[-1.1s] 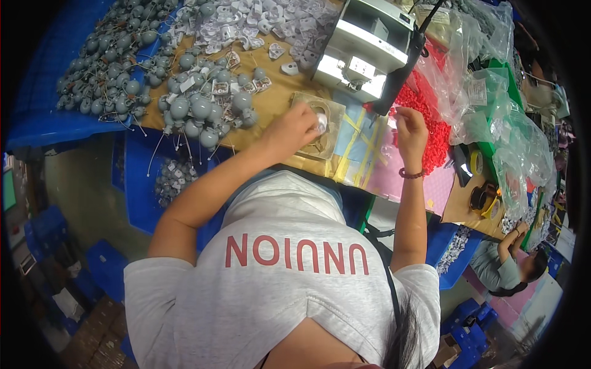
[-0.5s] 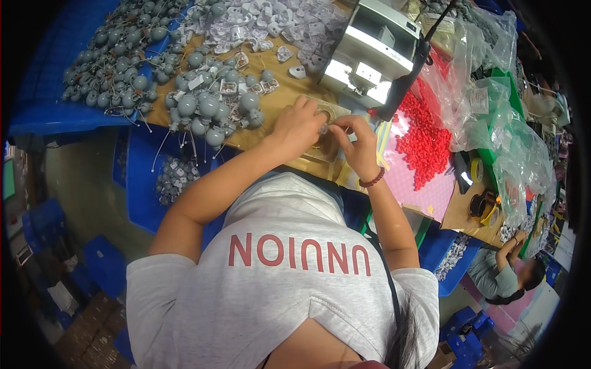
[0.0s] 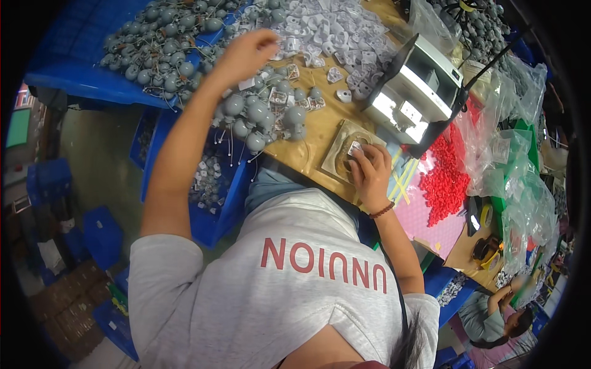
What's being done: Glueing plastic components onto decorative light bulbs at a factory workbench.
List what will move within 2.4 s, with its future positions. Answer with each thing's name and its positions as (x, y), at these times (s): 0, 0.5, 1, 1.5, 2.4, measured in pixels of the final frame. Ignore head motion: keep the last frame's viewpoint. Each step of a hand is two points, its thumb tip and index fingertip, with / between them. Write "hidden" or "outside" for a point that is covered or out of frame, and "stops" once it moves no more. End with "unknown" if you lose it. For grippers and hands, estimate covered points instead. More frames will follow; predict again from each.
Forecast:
small red plastic component: (375, 149) (356, 150) (356, 150) (356, 150) hidden
gray decorative bulb with wire: hidden hidden (354, 142) (338, 165) hidden
left hand: (277, 57)/(277, 47) (229, 43)/(232, 37) (345, 115)/(357, 113) (348, 167)/(351, 159) (338, 161)/(343, 150)
right hand: (354, 162)/(357, 152) (367, 160)/(375, 150) (384, 144)/(395, 121) (370, 166)/(368, 157) (360, 170)/(360, 165)

